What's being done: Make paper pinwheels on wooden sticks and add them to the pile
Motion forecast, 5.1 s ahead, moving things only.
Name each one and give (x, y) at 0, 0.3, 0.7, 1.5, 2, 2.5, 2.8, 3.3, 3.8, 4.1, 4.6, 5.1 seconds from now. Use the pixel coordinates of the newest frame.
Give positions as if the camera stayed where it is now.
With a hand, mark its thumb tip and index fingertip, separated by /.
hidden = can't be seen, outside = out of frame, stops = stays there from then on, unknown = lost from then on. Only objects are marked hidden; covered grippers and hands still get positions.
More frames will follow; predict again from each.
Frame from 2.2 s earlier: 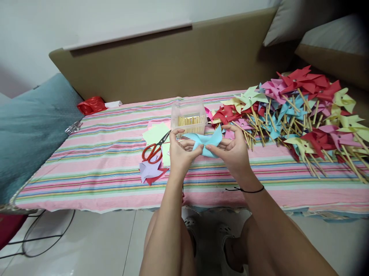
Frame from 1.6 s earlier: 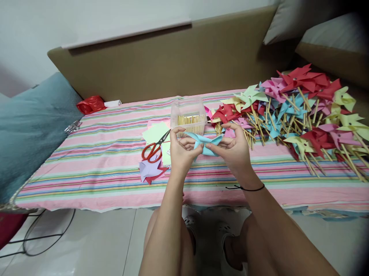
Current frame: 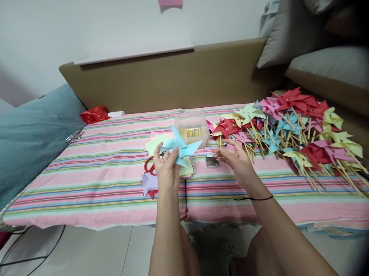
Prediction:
light blue paper pinwheel: (179, 149) (159, 149) (158, 154) (159, 152) (185, 151) (199, 161) stops
wooden stick: hidden hidden hidden hidden (196, 142) (213, 164) (214, 163) (214, 164) (213, 164) (213, 164) (213, 164) (214, 167)
left hand: (179, 148)/(164, 143) (157, 150)/(154, 148) (154, 151)/(150, 151) (153, 150)/(148, 147) (183, 149)/(172, 142) (202, 156)/(189, 140) (204, 156)/(187, 138) (202, 155)/(185, 139) (201, 155)/(185, 140) (202, 154)/(186, 139) (204, 154)/(184, 138) (202, 159)/(182, 141)
right hand: (220, 149)/(222, 142) (199, 128)/(199, 132) (177, 124)/(178, 123) (180, 130)/(182, 132) (204, 156)/(204, 166) (222, 169)/(214, 174) (225, 169)/(216, 174) (225, 169)/(216, 175) (224, 170)/(216, 174) (224, 170)/(215, 174) (224, 170)/(215, 174) (220, 174)/(214, 174)

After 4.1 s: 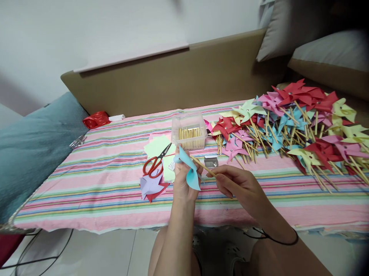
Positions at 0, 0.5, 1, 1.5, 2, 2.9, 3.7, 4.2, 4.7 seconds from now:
light blue paper pinwheel: (189, 166) (189, 166) (190, 168) (189, 168) (187, 172) (196, 154) (196, 155) (198, 150) (204, 148)
wooden stick: (205, 168) (205, 168) (206, 171) (203, 171) (203, 176) (206, 170) (205, 170) (206, 165) (212, 166)
left hand: (192, 158)/(178, 142) (194, 158)/(176, 141) (192, 163)/(173, 144) (191, 162)/(176, 141) (192, 165)/(176, 138) (197, 154)/(176, 146) (194, 154)/(173, 145) (191, 149)/(181, 147) (199, 154)/(186, 150)
right hand: (217, 174)/(208, 178) (216, 175)/(208, 178) (213, 178)/(207, 179) (217, 182)/(208, 177) (214, 185)/(206, 183) (206, 174)/(205, 180) (207, 177)/(205, 177) (210, 174)/(209, 177) (211, 173)/(211, 176)

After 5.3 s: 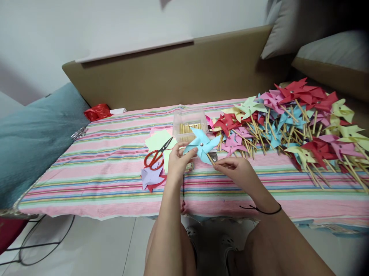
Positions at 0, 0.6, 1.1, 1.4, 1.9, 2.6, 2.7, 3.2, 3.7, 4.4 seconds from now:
light blue paper pinwheel: (202, 145) (200, 155) (199, 156) (199, 157) (198, 153) (197, 151) (196, 150) (193, 156) (194, 153) (206, 134)
wooden stick: (210, 159) (214, 162) (213, 162) (213, 161) (215, 161) (213, 158) (213, 157) (213, 159) (212, 161) (220, 151)
left hand: (199, 148)/(190, 145) (201, 156)/(197, 147) (198, 158)/(195, 152) (198, 160)/(193, 155) (197, 156)/(195, 152) (197, 153)/(193, 149) (197, 152)/(193, 149) (197, 157)/(191, 153) (193, 152)/(191, 150) (188, 143)/(184, 138)
right hand: (213, 165)/(213, 168) (219, 164)/(217, 166) (222, 163)/(218, 165) (221, 164)/(218, 167) (222, 164)/(217, 165) (222, 161)/(217, 163) (222, 162)/(217, 163) (223, 161)/(217, 163) (217, 164)/(213, 167) (218, 158)/(216, 157)

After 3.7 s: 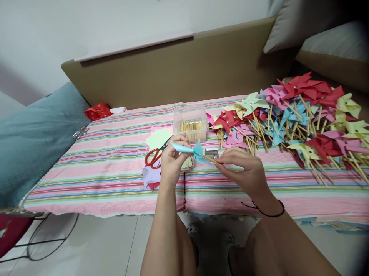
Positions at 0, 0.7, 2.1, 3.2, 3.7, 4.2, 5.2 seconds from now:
light blue paper pinwheel: (194, 151) (206, 132) (214, 135) (312, 141) (309, 138) (309, 141) (309, 141)
wooden stick: (212, 159) (220, 148) (230, 149) (333, 157) (328, 157) (322, 156) hidden
left hand: (193, 150)/(191, 148) (188, 141)/(184, 136) (204, 149)/(202, 157) (204, 152)/(198, 154) (204, 152)/(198, 153) (199, 151)/(193, 153) (168, 152)/(166, 151)
right hand: (217, 162)/(214, 165) (218, 156)/(217, 155) (231, 154)/(229, 155) (333, 165)/(335, 167) (339, 161)/(340, 167) (366, 169)/outside (254, 134)/(248, 130)

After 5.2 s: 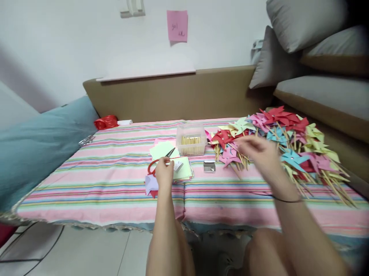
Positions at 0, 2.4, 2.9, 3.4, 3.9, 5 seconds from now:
small white packet: (178, 165) hidden hidden (162, 161) (175, 164) (178, 165)
pale green paper square: (181, 169) (179, 168) (179, 168) (179, 168) (191, 152) (206, 157)
right hand: (243, 147)/(239, 144) (184, 177)/(185, 174) (184, 176)/(185, 174) (189, 170)/(189, 176) (199, 158)/(198, 162) (217, 160)/(216, 164)

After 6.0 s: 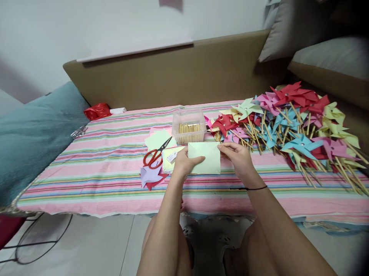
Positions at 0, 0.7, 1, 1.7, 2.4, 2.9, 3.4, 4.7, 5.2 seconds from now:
left hand: (206, 157)/(200, 150) (206, 159)/(201, 151) (204, 159)/(199, 151) (200, 151)/(198, 149) (206, 150)/(201, 146) (207, 151)/(199, 144) (206, 157)/(200, 149) (198, 144)/(202, 147) (209, 153)/(202, 149)
right hand: (217, 145)/(219, 147) (219, 146)/(220, 146) (228, 141)/(228, 142) (214, 151)/(210, 151) (214, 150)/(208, 151) (214, 152)/(208, 152) (207, 154)/(217, 141) stops

